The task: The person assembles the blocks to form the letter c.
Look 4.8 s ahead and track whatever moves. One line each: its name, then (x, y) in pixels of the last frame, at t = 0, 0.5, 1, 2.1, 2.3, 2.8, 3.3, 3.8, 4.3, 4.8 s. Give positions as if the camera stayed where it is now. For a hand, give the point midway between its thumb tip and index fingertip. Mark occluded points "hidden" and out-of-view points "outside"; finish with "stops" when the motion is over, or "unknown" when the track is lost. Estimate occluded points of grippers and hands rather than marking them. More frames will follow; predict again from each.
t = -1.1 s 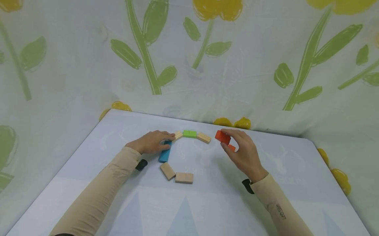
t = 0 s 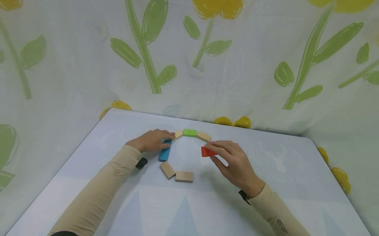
long red rectangular block: (208, 151) (205, 158) (205, 166) (203, 173) stops
right hand: (208, 153) (205, 161) (203, 168) (203, 174) (203, 174) unknown

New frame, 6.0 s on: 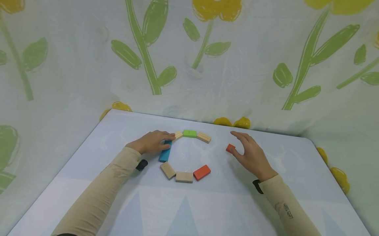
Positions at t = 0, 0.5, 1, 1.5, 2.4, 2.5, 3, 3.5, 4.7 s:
small red square block: (230, 148) (230, 148) (230, 148) (230, 148) (229, 145) (227, 145) (223, 142) (216, 145) hidden
right hand: (230, 142) (230, 144) (229, 147) (229, 149) (228, 147) (226, 146) (221, 144) (215, 148) unknown

